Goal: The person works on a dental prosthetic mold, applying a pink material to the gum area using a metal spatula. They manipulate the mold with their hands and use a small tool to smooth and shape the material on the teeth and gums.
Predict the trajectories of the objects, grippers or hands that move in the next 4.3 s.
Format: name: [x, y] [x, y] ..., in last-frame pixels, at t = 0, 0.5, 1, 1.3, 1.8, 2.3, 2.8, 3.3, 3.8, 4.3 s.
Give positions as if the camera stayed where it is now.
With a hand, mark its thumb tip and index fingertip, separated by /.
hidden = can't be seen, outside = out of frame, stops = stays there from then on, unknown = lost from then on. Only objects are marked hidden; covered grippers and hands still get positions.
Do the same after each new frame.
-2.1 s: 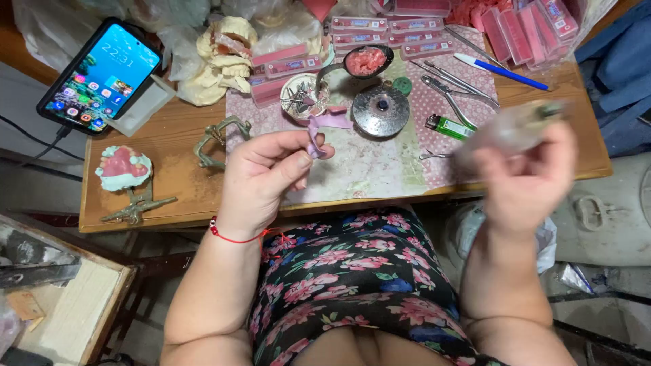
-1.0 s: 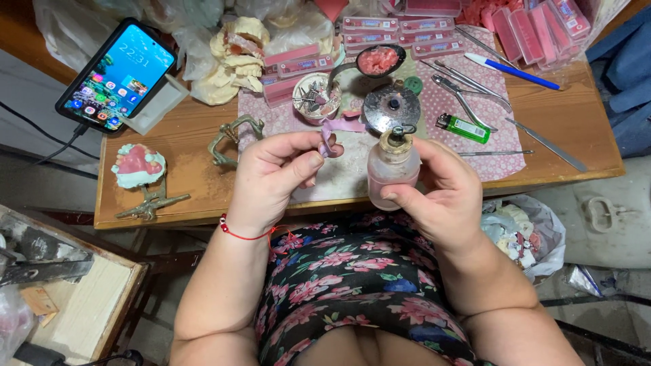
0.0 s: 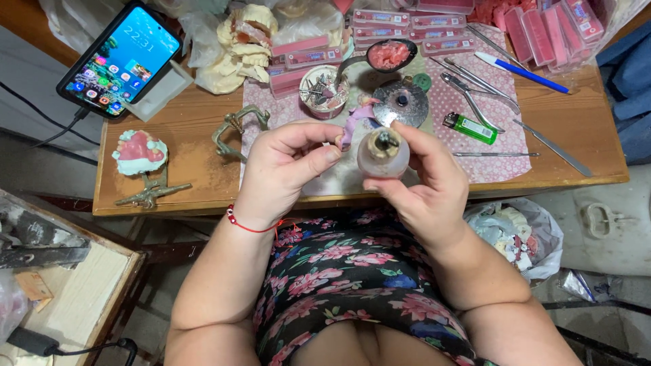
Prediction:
plastic alcohol torch bottle: [384, 156] [386, 157] [398, 160] [455, 143] [578, 124] hidden hidden hidden hidden hidden
pink-purple wax strip: [354, 124] [354, 124] [350, 125] [332, 125] [229, 137] hidden hidden hidden hidden hidden
lower dental mold on brass articulator frame: [241, 132] [241, 132] [241, 132] [241, 132] [241, 132] [241, 132] [238, 149] stops
left hand: [338, 152]/[340, 136] [337, 153]/[339, 135] [333, 146]/[337, 128] [319, 151]/[321, 133] [226, 160]/[219, 150] [253, 182]/[258, 172] [255, 182]/[265, 174] [265, 189]/[266, 174] [284, 177]/[272, 185] [279, 178]/[272, 187]
right hand: [367, 183]/[399, 128] [370, 176]/[397, 129] [384, 180]/[407, 135] [434, 160]/[472, 117] [586, 118]/[572, 130] [382, 152]/[397, 129] [300, 170]/[281, 161] [304, 169]/[281, 163] stops

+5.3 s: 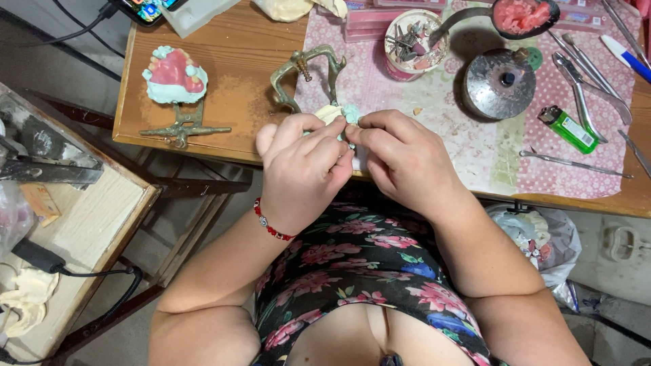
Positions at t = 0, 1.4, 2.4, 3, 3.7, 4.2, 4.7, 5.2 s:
lower dental mold on brass articulator frame: [321, 103] [320, 101] [314, 99] [317, 101] [319, 114] [343, 116] [439, 135] [489, 105]
left hand: [346, 143]/[332, 163] [348, 147]/[341, 151] [311, 139]/[305, 140] [311, 141]/[307, 141] [306, 157]/[307, 122] [317, 151]/[293, 98] [432, 187]/[431, 91] [476, 131]/[476, 71]
right hand: [374, 146]/[351, 134] [375, 144]/[348, 137] [338, 114]/[355, 99] [339, 116]/[356, 92] [370, 126]/[377, 63] [350, 172]/[368, 101] [478, 178]/[524, 105] outside

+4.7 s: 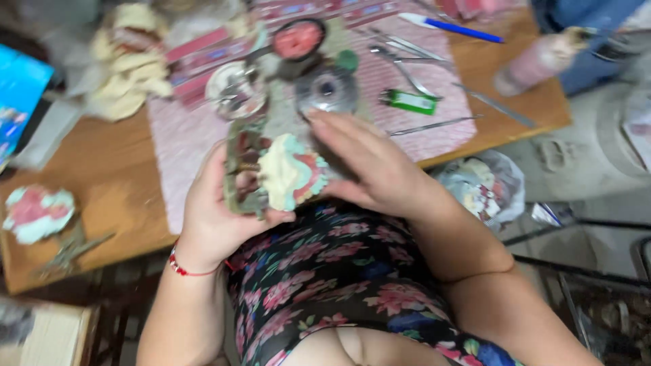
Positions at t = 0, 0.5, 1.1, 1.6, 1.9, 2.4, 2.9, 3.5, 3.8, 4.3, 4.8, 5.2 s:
plastic alcohol torch bottle: [537, 63] [536, 70] [330, 178] [330, 182] [334, 174] [546, 63] [521, 71] stops
lower dental mold on brass articulator frame: [277, 171] [280, 141] [279, 150] [264, 150] [263, 152] [250, 160] [257, 153] [258, 162] [257, 162] [262, 160] [264, 161] [269, 160]
left hand: [291, 217]/[253, 138] [292, 161]/[244, 124] [262, 161]/[250, 164] [244, 163]/[230, 166] [272, 167]/[222, 165] [273, 180]/[212, 157] [283, 179]/[215, 136] [280, 185]/[226, 134] [282, 191]/[226, 135] [287, 194]/[231, 133] [290, 194]/[230, 132] [300, 195]/[236, 129]
right hand: [323, 193]/[317, 124] [505, 74]/[542, 62] [325, 212]/[334, 150] [321, 214]/[331, 159] [323, 206]/[335, 152] [518, 77]/[563, 46] [522, 102]/[533, 106] [293, 166]/[299, 158] [295, 172]/[305, 159] [299, 177]/[311, 156] [298, 175]/[313, 161] [309, 180]/[314, 179]

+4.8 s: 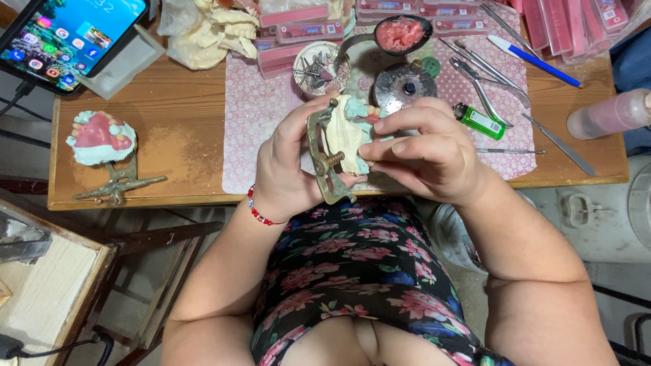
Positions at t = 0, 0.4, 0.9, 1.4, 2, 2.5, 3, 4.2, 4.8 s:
lower dental mold on brass articulator frame: [342, 141] [343, 142] [342, 143] [344, 142] [336, 135] [33, 209] outside [270, 146] [264, 135]
left hand: [356, 179]/[318, 105] [362, 184]/[321, 105] [357, 178]/[320, 112] [361, 180]/[317, 106] [357, 175]/[309, 107] [115, 239]/outside [86, 336]/outside [289, 192]/[260, 119] [262, 177]/[229, 106]
right hand: [371, 163]/[402, 152] [384, 171]/[389, 171] [372, 160]/[398, 142] [381, 163]/[390, 156] [384, 157]/[419, 134] [355, 151]/[354, 144] [209, 196]/[232, 113] [384, 209]/[413, 154] [557, 191]/[564, 194]

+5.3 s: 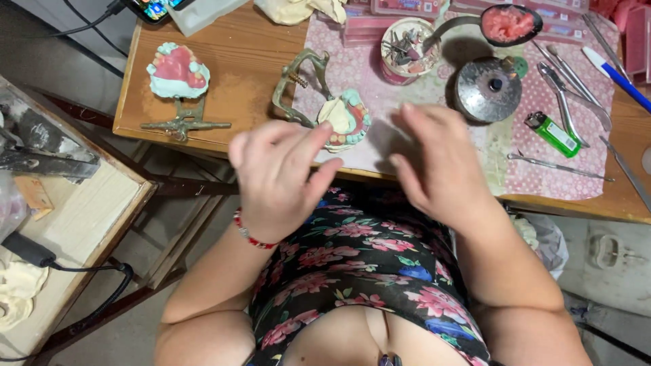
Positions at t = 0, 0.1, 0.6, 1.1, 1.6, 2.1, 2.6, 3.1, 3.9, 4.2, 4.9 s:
black ladle of pink wax: [509, 25] [509, 25] [509, 25] [509, 25] [496, 20] [495, 41] [517, 35] stops
round metal spirit burner: [488, 90] [488, 90] [488, 90] [488, 90] [488, 81] [477, 70] stops
small green cap: [519, 67] [519, 67] [519, 67] [519, 67] [519, 67] [519, 67] [546, 57] [580, 53] [598, 48] stops
left hand: [343, 159]/[326, 128] [350, 163]/[333, 134] [351, 155]/[338, 134] [406, 108]/[403, 75] [389, 92]/[425, 14] [388, 88]/[437, 19] [461, 60]/outside [401, 166]/[403, 163] [343, 157]/[337, 160] [304, 171]/[301, 171] [218, 188]/[218, 188]
right hand: [395, 156]/[408, 107] [378, 149]/[395, 97] [388, 146]/[401, 81] [513, 110]/[541, 108] [481, 116]/[516, 98] [475, 104]/[517, 72] [543, 67]/[549, 41] [578, 60]/[591, 44] [422, 115]/[423, 104] [419, 107]/[423, 112] [248, 41]/[247, 48]

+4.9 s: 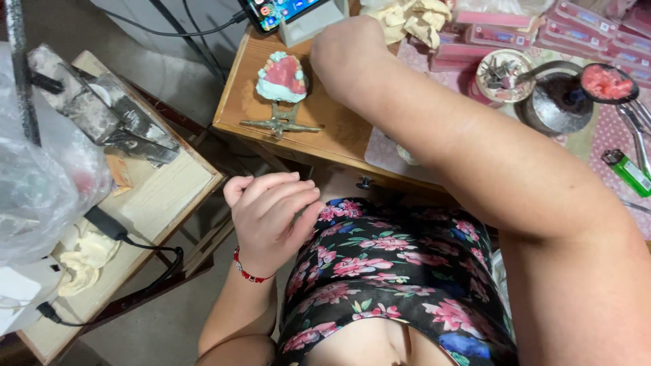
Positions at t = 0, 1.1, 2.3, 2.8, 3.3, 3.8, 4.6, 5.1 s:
left hand: [320, 198]/[318, 198] [452, 185]/[384, 107] [447, 180]/[388, 107] [440, 176]/[393, 108] [439, 167]/[392, 105] [435, 166]/[392, 104] stops
right hand: [340, 65]/[334, 70] [514, 208]/[545, 187] [508, 218]/[526, 185] outside outside [641, 177]/outside outside outside

